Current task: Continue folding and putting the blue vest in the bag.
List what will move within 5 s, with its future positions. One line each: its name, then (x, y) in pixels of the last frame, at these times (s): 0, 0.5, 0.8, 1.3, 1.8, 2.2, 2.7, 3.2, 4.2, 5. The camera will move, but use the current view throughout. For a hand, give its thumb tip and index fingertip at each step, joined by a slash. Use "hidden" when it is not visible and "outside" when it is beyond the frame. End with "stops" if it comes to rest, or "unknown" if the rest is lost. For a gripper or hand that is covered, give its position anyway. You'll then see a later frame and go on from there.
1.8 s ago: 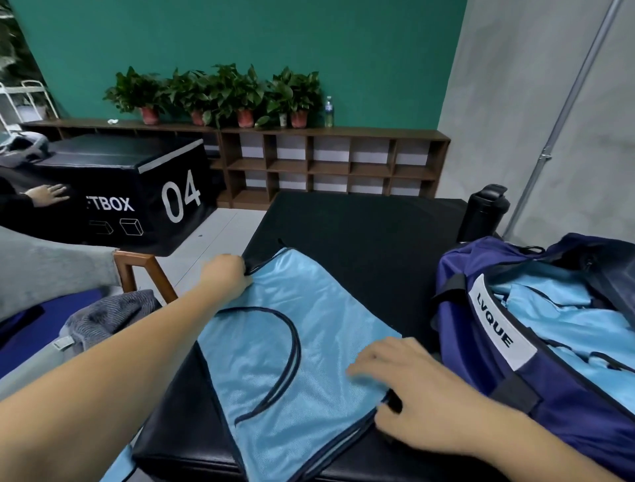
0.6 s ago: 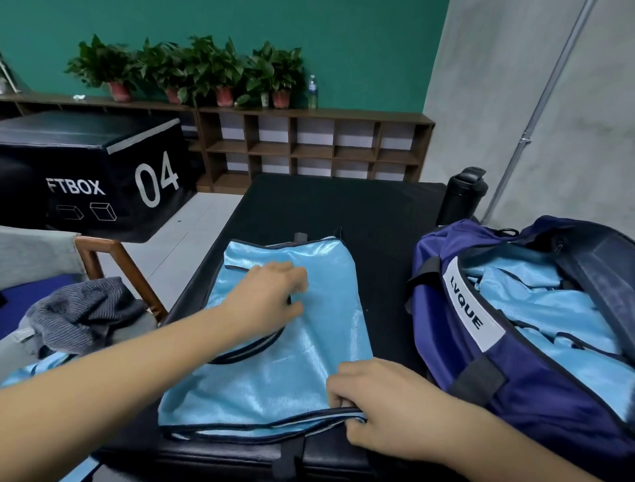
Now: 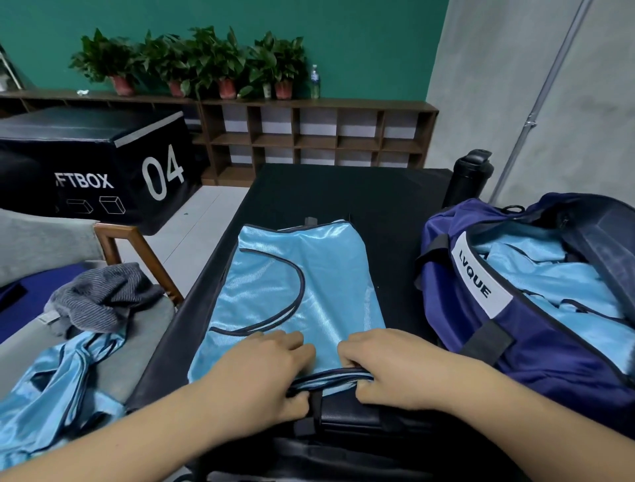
light blue vest with black trim: (295, 303) (295, 306) (298, 305) (304, 329) (303, 313) (302, 315) (313, 314) (311, 308) (292, 307) (294, 303)
left hand: (308, 399)/(299, 376) (249, 381)/(242, 363) (246, 364)/(242, 355) (251, 296)/(247, 297) (256, 268)/(254, 262) (280, 295)/(277, 294) (306, 313)/(309, 300) (303, 309)/(304, 265) (237, 291)/(219, 297) (270, 257)/(258, 251)
right hand: (359, 384)/(362, 372) (363, 369)/(369, 361) (373, 357)/(379, 352) (363, 295)/(369, 292) (362, 260)/(377, 246) (342, 300)/(344, 302) (363, 333)/(356, 315) (350, 304)/(341, 257) (342, 310)/(335, 274) (344, 317)/(335, 288)

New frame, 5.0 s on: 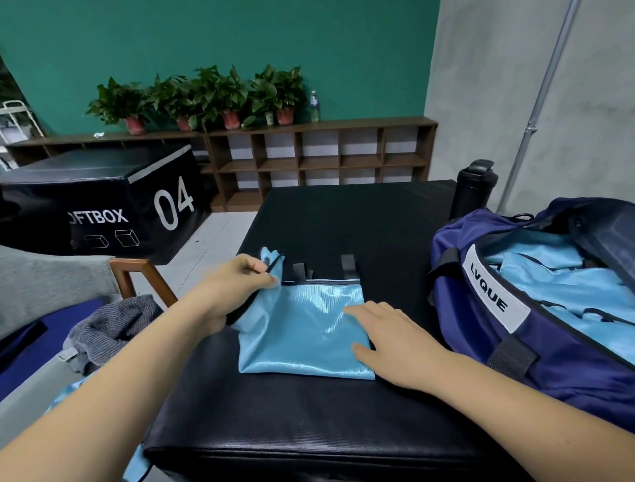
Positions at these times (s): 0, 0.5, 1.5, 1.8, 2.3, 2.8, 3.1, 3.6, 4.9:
light blue vest with black trim: (306, 328) (325, 335) (319, 327) (321, 323) (336, 350) (322, 353) (326, 360) (375, 340) (623, 281)
left hand: (279, 283)/(267, 277) (330, 316)/(320, 299) (285, 375)/(291, 364) (290, 353)/(289, 348) (302, 323)/(298, 322) (301, 327)/(294, 332) (302, 334)/(296, 337) (307, 288)/(303, 312) (590, 303)/(597, 269)
right hand: (357, 340)/(347, 309) (355, 342)/(346, 312) (328, 380)/(321, 356) (336, 362)/(337, 354) (365, 313)/(359, 321) (324, 331)/(326, 307) (327, 347)/(338, 338) (366, 325)/(382, 320) outside/(620, 192)

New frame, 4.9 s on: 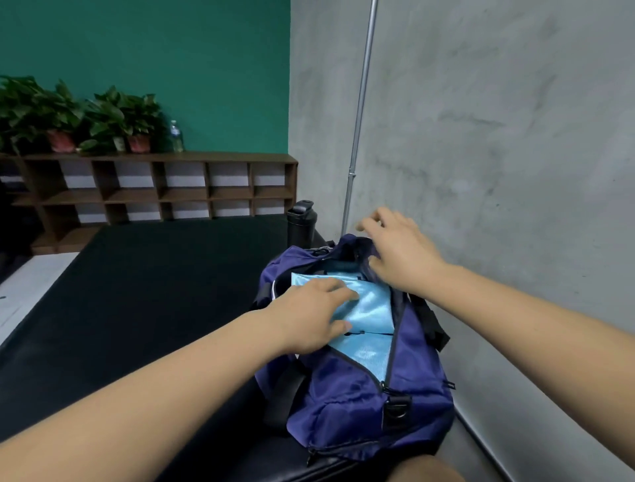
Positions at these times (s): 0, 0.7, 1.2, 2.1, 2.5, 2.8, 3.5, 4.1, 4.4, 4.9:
light blue vest with black trim: (359, 303) (346, 303) (338, 313) stops
left hand: (349, 322)/(357, 293) (357, 314)/(364, 300) (204, 325)/(211, 307) outside outside outside outside unknown
right hand: (377, 257)/(366, 233) (355, 257)/(358, 251) (213, 296)/(216, 284) (16, 463)/(28, 442) (25, 463)/(36, 443) (24, 462)/(36, 445) (29, 460)/(37, 447) outside unknown

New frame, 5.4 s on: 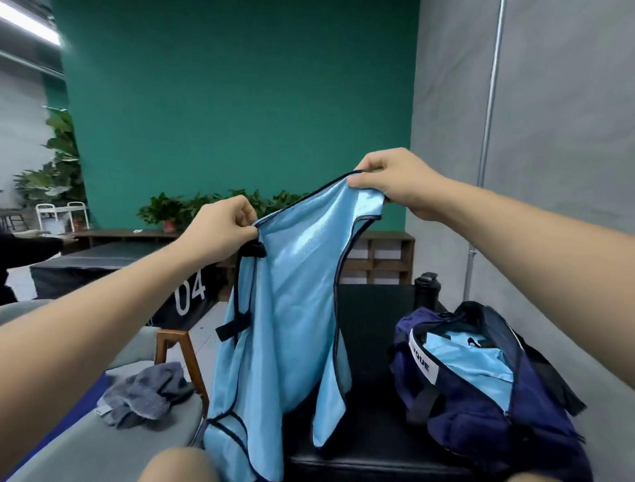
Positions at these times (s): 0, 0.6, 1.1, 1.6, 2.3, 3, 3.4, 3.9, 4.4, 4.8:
light blue vest with black trim: (288, 318) (359, 352) (349, 347) (340, 343) (321, 334) (318, 327) (311, 304) (294, 294) (298, 290) (310, 267)
left hand: (251, 231)/(251, 226) (369, 334)/(347, 344) (404, 394)/(356, 391) (364, 357)/(354, 367) (257, 342)/(251, 339) (211, 220)/(213, 227) (198, 133)/(196, 143) (171, 40)/(170, 56) (155, 18)/(152, 41) outside/(146, 8)
right hand: (350, 184)/(358, 186) (352, 174)/(358, 169) (352, 183)/(353, 180) (355, 193)/(356, 191) (398, 184)/(404, 186) (424, 179)/(423, 176) (439, 129)/(441, 132) (425, 114)/(427, 104) (460, 68)/(467, 80) (493, 8)/(520, 34)

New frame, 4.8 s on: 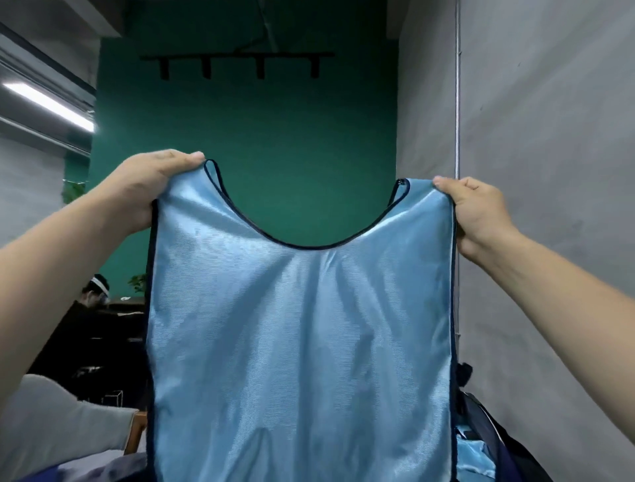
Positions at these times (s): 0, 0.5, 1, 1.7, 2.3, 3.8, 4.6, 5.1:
light blue vest with black trim: (303, 358) (301, 448) (287, 480) (301, 480) outside outside outside outside
left hand: (208, 157)/(201, 167) (238, 285)/(231, 297) (250, 335)/(243, 343) (266, 342)/(260, 348) (263, 388)/(259, 386) (250, 459)/(248, 462) (261, 454)/(251, 457) (258, 455)/(252, 457)
right hand: (430, 178)/(449, 194) (378, 288)/(388, 293) (359, 352)/(360, 347) (363, 361)/(363, 356) (350, 392)/(351, 383) (346, 408)/(350, 415) (352, 401)/(353, 402) (337, 423)/(337, 420)

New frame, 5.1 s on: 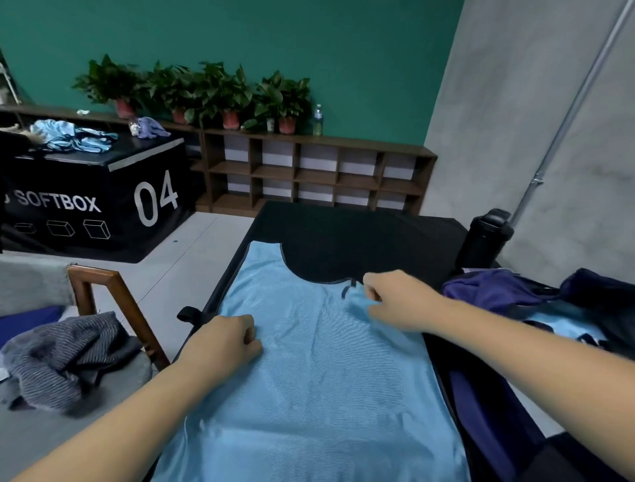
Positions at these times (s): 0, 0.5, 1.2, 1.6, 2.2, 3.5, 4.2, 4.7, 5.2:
light blue vest with black trim: (313, 383) (312, 410) (310, 396) (309, 396) (318, 437) outside (303, 462) (295, 438) (302, 396)
left hand: (255, 339)/(245, 343) (255, 338)/(249, 340) (286, 259)/(293, 250) (294, 254)/(293, 253) (254, 242)/(258, 234) outside (188, 410)/(157, 407) (213, 354)/(189, 358) (251, 301)/(244, 299)
right hand: (378, 306)/(380, 303) (394, 401)/(393, 392) (388, 400)/(389, 391) (388, 398)/(387, 389) (424, 379)/(431, 377) outside (467, 475)/(433, 466) outside/(408, 473) (430, 454)/(401, 423)

